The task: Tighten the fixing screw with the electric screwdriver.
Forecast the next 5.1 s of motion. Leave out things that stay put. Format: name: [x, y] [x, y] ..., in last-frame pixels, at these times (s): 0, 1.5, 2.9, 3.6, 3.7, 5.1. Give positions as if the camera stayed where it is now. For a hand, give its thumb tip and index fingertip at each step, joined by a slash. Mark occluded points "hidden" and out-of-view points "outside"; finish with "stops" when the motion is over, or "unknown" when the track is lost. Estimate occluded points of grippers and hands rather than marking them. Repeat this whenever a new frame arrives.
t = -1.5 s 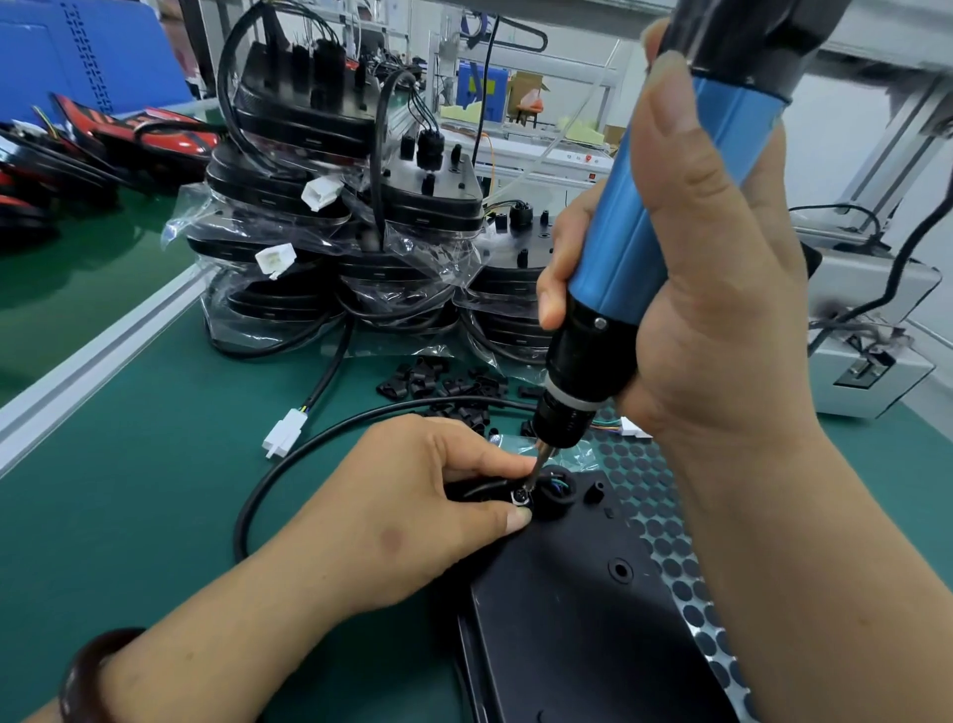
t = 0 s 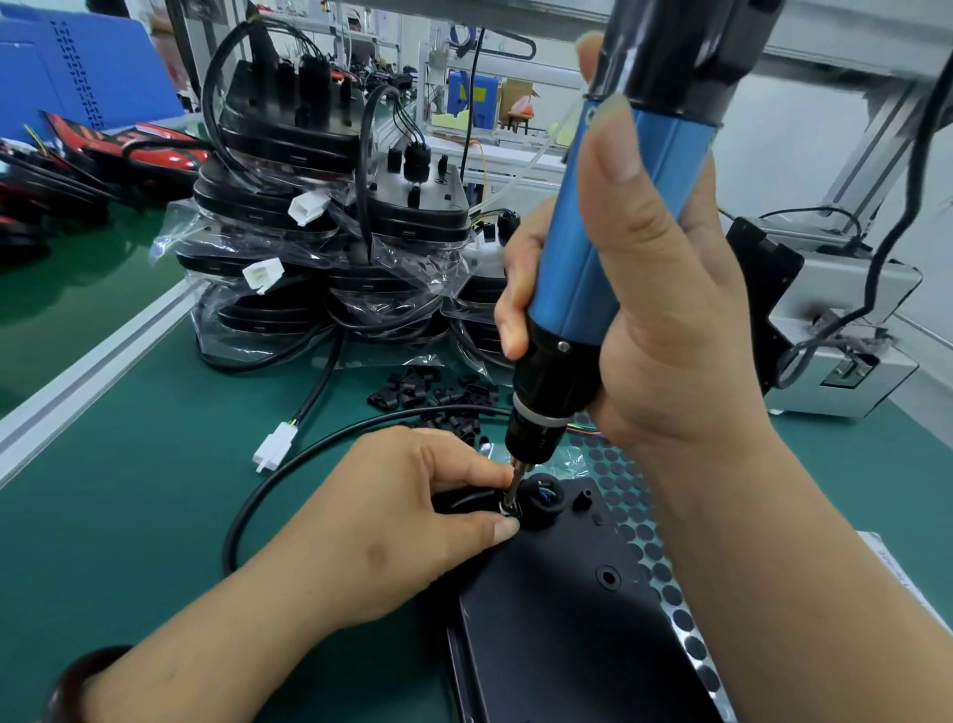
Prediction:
blue and black electric screwdriver: [614, 224] [600, 226] [693, 210] [630, 243] [628, 242] outside
black lamp housing with wire harness: [566, 623] [567, 627] [571, 624] [570, 628] [571, 629] [555, 562]
left hand: [518, 525]/[541, 484] [498, 535]/[525, 490] [533, 545]/[533, 476] [526, 531]/[529, 498] [528, 531]/[528, 501] [548, 518]/[522, 495]
right hand: [567, 141]/[558, 108] [578, 155]/[515, 115] [690, 109]/[611, 108] [626, 144]/[590, 157] [623, 143]/[585, 161] outside

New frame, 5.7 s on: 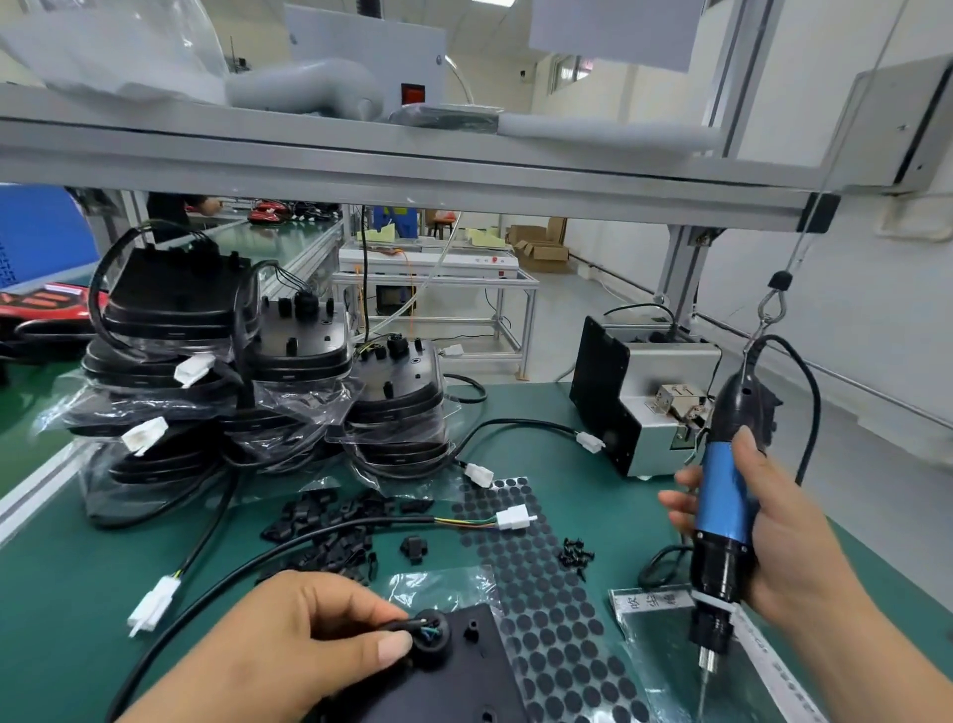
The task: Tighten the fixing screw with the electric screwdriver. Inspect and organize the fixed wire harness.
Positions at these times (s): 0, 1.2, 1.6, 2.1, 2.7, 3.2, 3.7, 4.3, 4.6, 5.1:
blue and black electric screwdriver: [727, 507] [752, 507] stops
black lamp housing with wire harness: [432, 689] [435, 645] stops
sheet of black round stickers: [548, 614] [496, 503] [476, 540] [485, 536] [516, 569] [517, 563] [514, 603] [515, 607] [510, 608] [504, 584]
left hand: [412, 652]/[421, 626] [434, 528]/[450, 524] [447, 516]/[455, 509] [450, 507]/[457, 505] [433, 520]/[435, 496] [458, 548]/[454, 503] [465, 531]/[448, 492] [483, 522]/[460, 482] [484, 525]/[460, 479] [450, 500]/[449, 471]
right hand: [738, 434]/[698, 448] [487, 538]/[474, 544] [481, 534]/[473, 510] [482, 539]/[510, 488] [520, 500]/[550, 468] [534, 495]/[536, 470] [472, 518]/[465, 521] [479, 498]/[478, 512] [479, 498]/[484, 517] [501, 494]/[494, 515]

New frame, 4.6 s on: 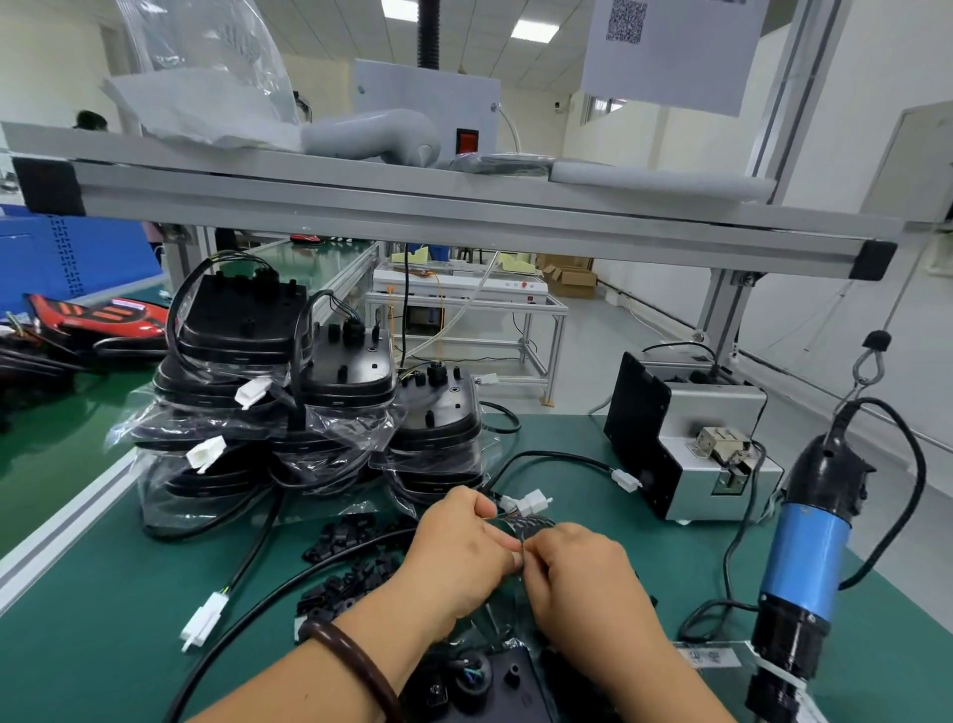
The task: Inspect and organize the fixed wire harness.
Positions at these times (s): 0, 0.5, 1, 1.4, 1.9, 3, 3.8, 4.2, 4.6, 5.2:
black lamp housing with wire harness: [479, 698] [479, 698] [479, 698] [479, 698] [479, 698] outside outside outside outside outside
sheet of black round stickers: [554, 656] [551, 630] [558, 626] outside stops
small black round sticker: hidden hidden [530, 519] [493, 538] [512, 582] outside outside outside outside outside
left hand: [522, 562]/[499, 514] [489, 535]/[489, 505] [461, 531]/[475, 487] [446, 554]/[463, 511] [448, 605]/[472, 550] outside/[393, 668] outside outside outside outside
right hand: [519, 536]/[522, 554] [540, 533]/[534, 554] [537, 511]/[525, 523] [491, 533]/[493, 544] [512, 564]/[519, 598] outside outside outside outside [522, 662]/outside

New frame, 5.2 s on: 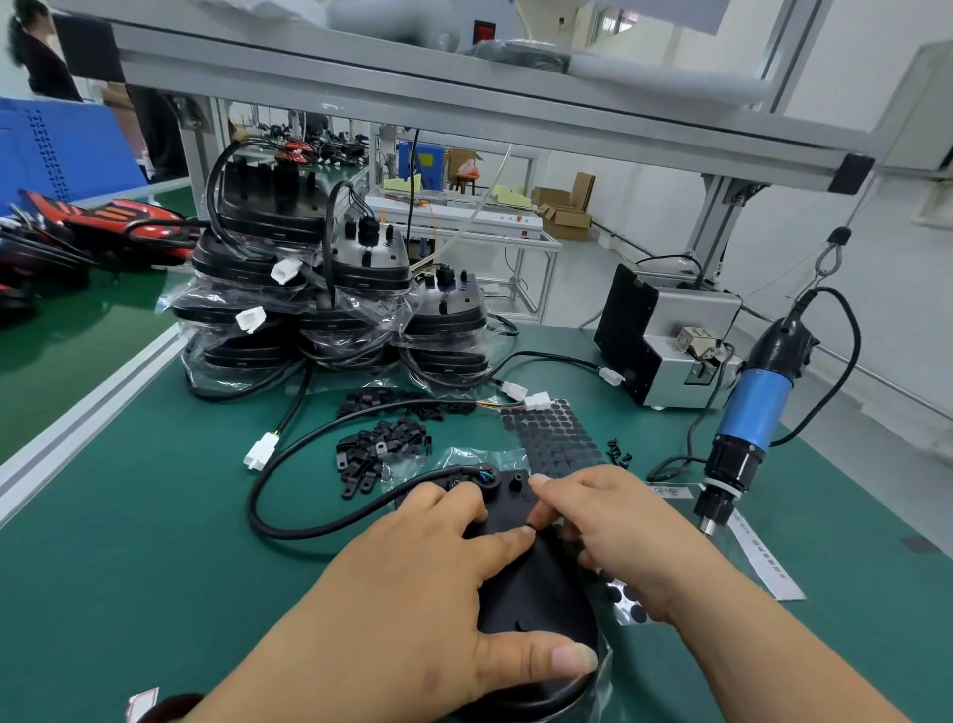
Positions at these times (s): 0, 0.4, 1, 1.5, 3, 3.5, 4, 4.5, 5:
black lamp housing with wire harness: [521, 587] [520, 584] [519, 583] [519, 585] [518, 584] [516, 582] [514, 585] [509, 580] [473, 552]
left hand: [574, 693]/[557, 510] [574, 693]/[551, 498] [577, 701]/[515, 461] [578, 697]/[517, 463] [582, 706]/[522, 498] [581, 709]/[548, 504] [584, 684]/[551, 488] [515, 570]/[569, 509] [334, 409]/[351, 381]
right hand: [528, 468]/[532, 526] [570, 440]/[552, 472] [550, 505]/[531, 506] [519, 526]/[519, 529] [516, 511]/[531, 527] [567, 471]/[551, 481] [563, 545]/[535, 523] [560, 546]/[544, 499] [525, 379]/[517, 384]

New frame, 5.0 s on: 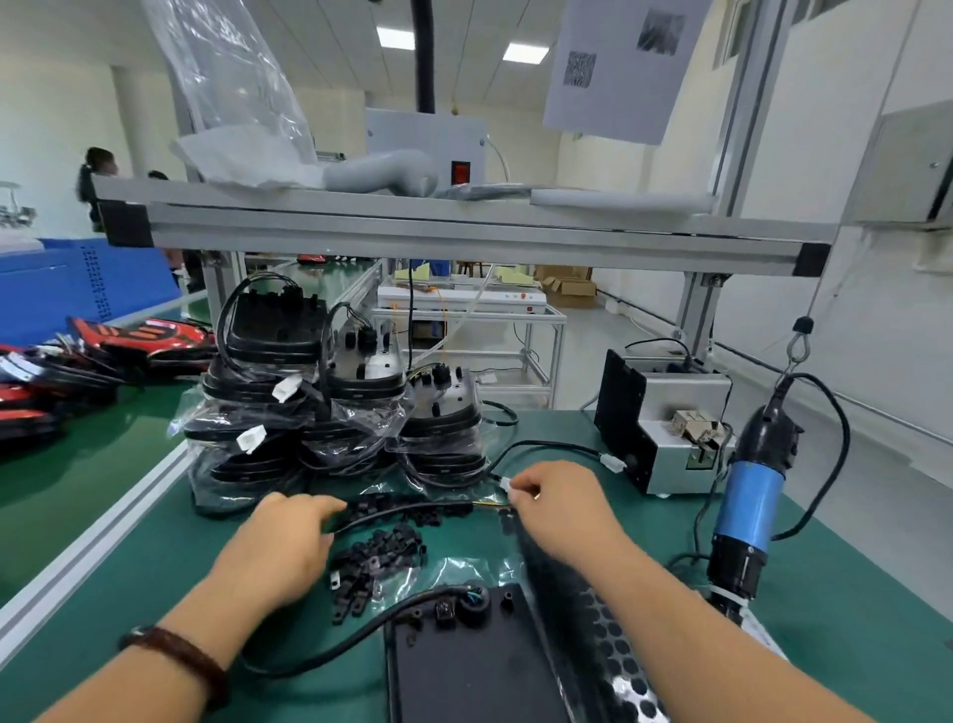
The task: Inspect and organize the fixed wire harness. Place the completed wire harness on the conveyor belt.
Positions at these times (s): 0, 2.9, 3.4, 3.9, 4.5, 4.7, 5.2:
black lamp housing with wire harness: [469, 678] hidden hidden hidden hidden outside hidden

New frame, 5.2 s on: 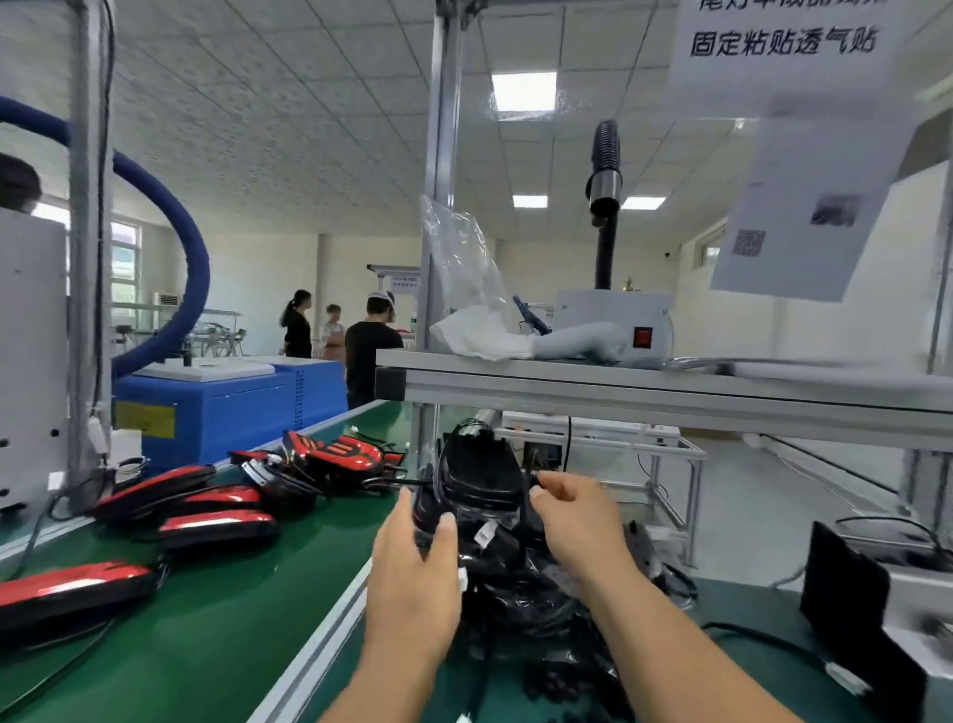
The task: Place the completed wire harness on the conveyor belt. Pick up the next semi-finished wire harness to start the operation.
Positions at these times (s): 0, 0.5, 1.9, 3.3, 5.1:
black lamp housing with wire harness: [483, 470] [486, 468] [779, 594] outside hidden

